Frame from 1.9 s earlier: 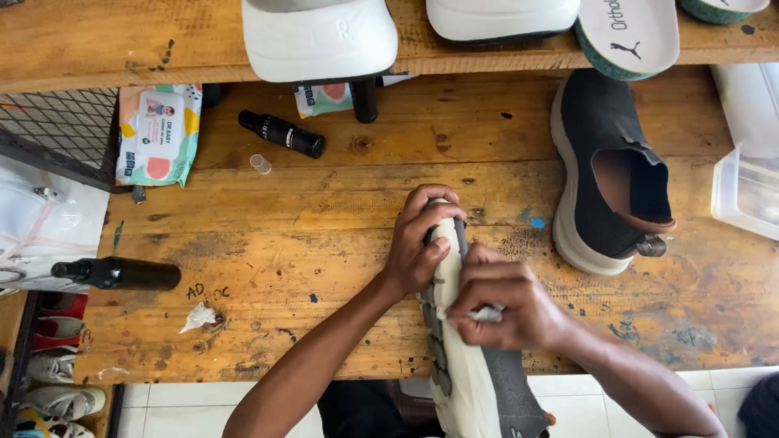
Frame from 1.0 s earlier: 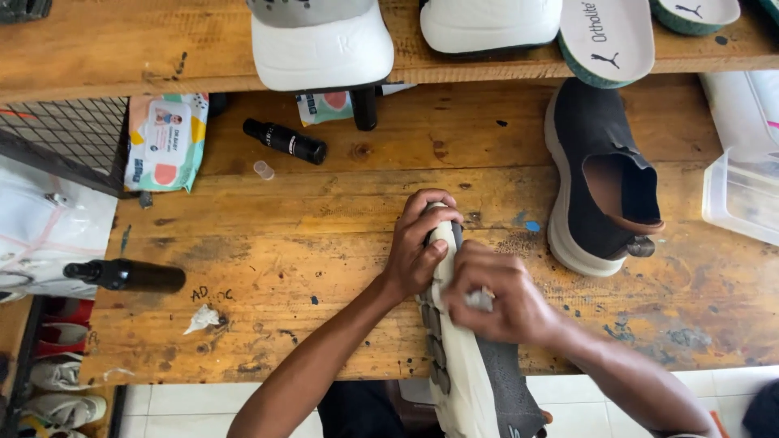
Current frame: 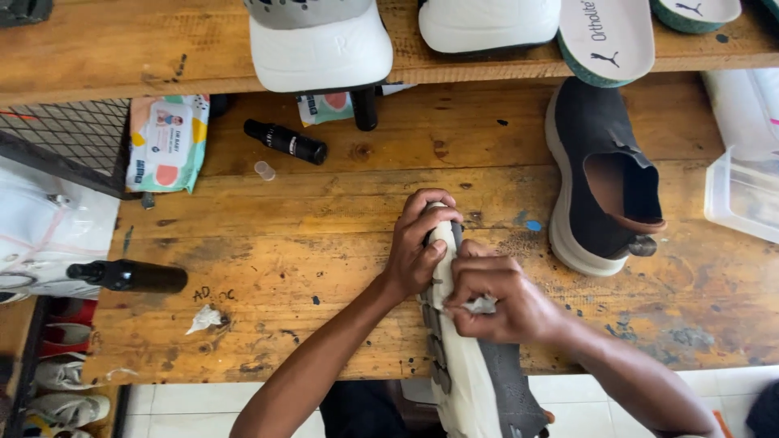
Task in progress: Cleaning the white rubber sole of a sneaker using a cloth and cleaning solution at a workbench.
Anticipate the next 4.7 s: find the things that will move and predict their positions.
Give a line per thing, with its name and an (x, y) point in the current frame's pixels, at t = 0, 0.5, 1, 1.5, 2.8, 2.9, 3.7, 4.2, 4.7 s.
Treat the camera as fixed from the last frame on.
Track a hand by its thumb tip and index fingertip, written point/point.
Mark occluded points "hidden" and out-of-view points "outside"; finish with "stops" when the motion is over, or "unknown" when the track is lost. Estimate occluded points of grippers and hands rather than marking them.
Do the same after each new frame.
small crumpled white cleaning wipe: (478, 305) (479, 305) (480, 304) (479, 298) (468, 280) (468, 280) (464, 258) stops
left hand: (442, 241)/(456, 218) (445, 242)/(457, 219) (443, 240)/(457, 219) (444, 241)/(458, 222) (429, 249)/(450, 227) (432, 243)/(449, 227) (439, 225)/(447, 221) stops
right hand: (455, 311)/(459, 311) (453, 311)/(457, 309) (458, 304)/(457, 311) (455, 298)/(455, 304) (468, 266)/(467, 267) (466, 268)/(467, 268) (447, 255)/(445, 261) (442, 261)/(442, 264) (444, 257)/(449, 259)

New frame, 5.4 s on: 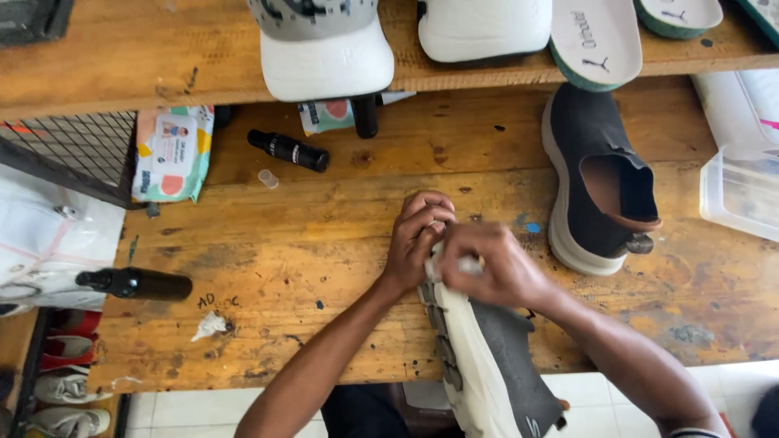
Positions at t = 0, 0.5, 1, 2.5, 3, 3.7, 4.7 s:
small crumpled white cleaning wipe: (467, 264) (470, 263) (457, 255) (466, 236) (463, 232) (456, 237) (480, 248)
left hand: (439, 225)/(450, 223) (439, 225)/(450, 221) (437, 227)/(448, 221) (424, 203)/(448, 206) (422, 201)/(446, 207) stops
right hand: (450, 263)/(446, 270) (446, 265)/(445, 266) (452, 249)/(455, 252) (454, 230)/(455, 227) (442, 239)/(444, 239) (438, 243)/(441, 242) (482, 240)/(482, 234)

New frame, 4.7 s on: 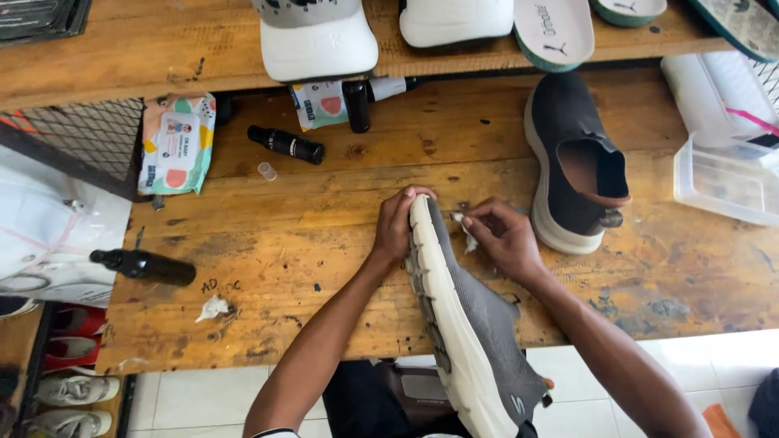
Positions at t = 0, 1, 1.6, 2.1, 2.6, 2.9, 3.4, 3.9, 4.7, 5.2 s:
grey slip-on sneaker with white sole: (471, 322) (445, 362) (452, 353) (450, 335) (451, 328) (451, 327) (451, 331) (458, 336) (452, 319) (449, 316)
small crumpled white cleaning wipe: (466, 234) (465, 230) (462, 235) (480, 229) (474, 239) (471, 241) (470, 239) (461, 245) (449, 252) (439, 259)
left hand: (408, 191)/(432, 198) (386, 255)/(423, 242) (416, 243)/(445, 241) (409, 220)/(434, 224) (415, 211)/(431, 209) (419, 204)/(435, 210) (429, 239)/(436, 227) (431, 232)/(437, 232) (417, 213)/(423, 209) (419, 214)/(425, 208)
right hand: (467, 225)/(468, 220) (465, 221)/(463, 214) (463, 227)/(458, 218) (482, 216)/(474, 218) (480, 229)/(470, 223) (474, 232)/(467, 225) (473, 230)/(467, 222) (462, 236)/(456, 228) (428, 256)/(421, 244) (419, 270)/(422, 266)

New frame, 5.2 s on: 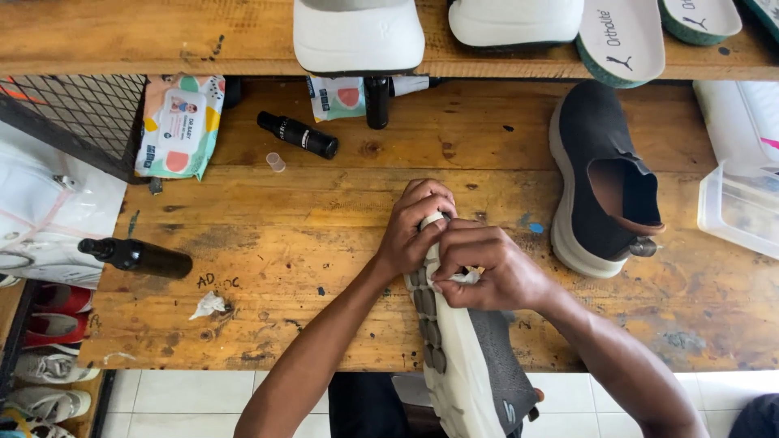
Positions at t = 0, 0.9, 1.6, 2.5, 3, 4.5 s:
small crumpled white cleaning wipe: (464, 276) (476, 258) (473, 277) (476, 296) (475, 304) hidden
right hand: (441, 286)/(445, 282) (454, 257)/(457, 254) (449, 284)/(449, 284) (449, 300)/(457, 303) (451, 306)/(458, 309) (451, 337)/(466, 342)

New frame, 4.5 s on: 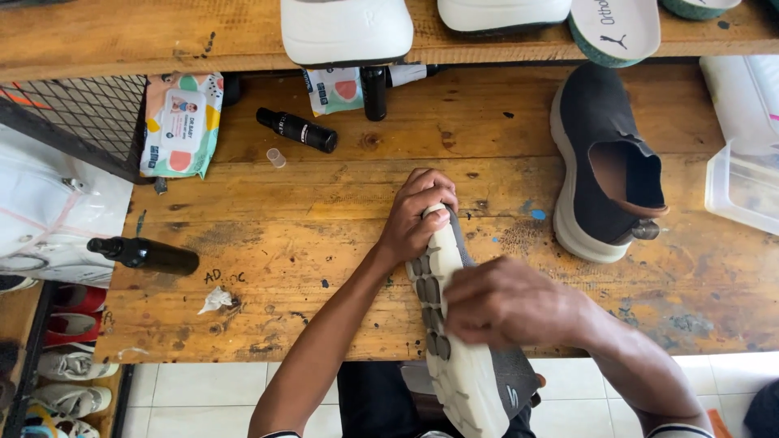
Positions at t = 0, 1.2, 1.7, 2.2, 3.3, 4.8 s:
small crumpled white cleaning wipe: hidden hidden (475, 258) (466, 221) stops
right hand: (450, 325)/(466, 330) (458, 344)/(460, 342) (462, 263)/(461, 258) (467, 205)/(460, 203) (456, 207)/(451, 206) (458, 205)/(452, 202)

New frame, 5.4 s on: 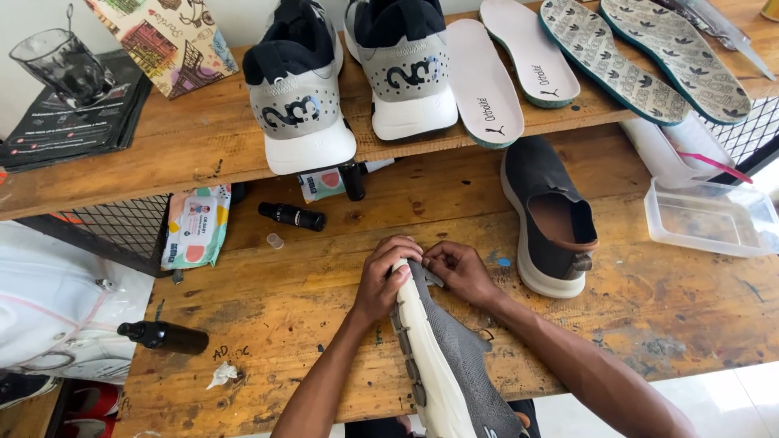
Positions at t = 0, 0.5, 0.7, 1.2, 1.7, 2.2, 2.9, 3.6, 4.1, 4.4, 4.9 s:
grey slip-on sneaker with white sole: (447, 356) (447, 358) (447, 358) (447, 356) (453, 368) (450, 375) (451, 372) (449, 380) stops
small crumpled white cleaning wipe: (432, 276) (434, 274) (434, 277) (434, 277) (438, 285) (442, 296) (441, 328) hidden hidden hidden (447, 341)
left hand: (406, 270)/(417, 260) (406, 271)/(417, 262) (407, 271)/(417, 260) (417, 289)/(423, 255) (420, 289)/(424, 274) (417, 286)/(420, 270) (423, 284)/(425, 272) stops
right hand: (427, 263)/(423, 261) (432, 261)/(428, 258) (428, 263)/(425, 260) (427, 263)/(425, 261) (431, 262)/(428, 260) (427, 302)/(426, 298) (423, 334)/(427, 331) (428, 369)/(445, 367) (434, 354)/(447, 358) (448, 357)/(458, 360) (427, 344)/(433, 345)

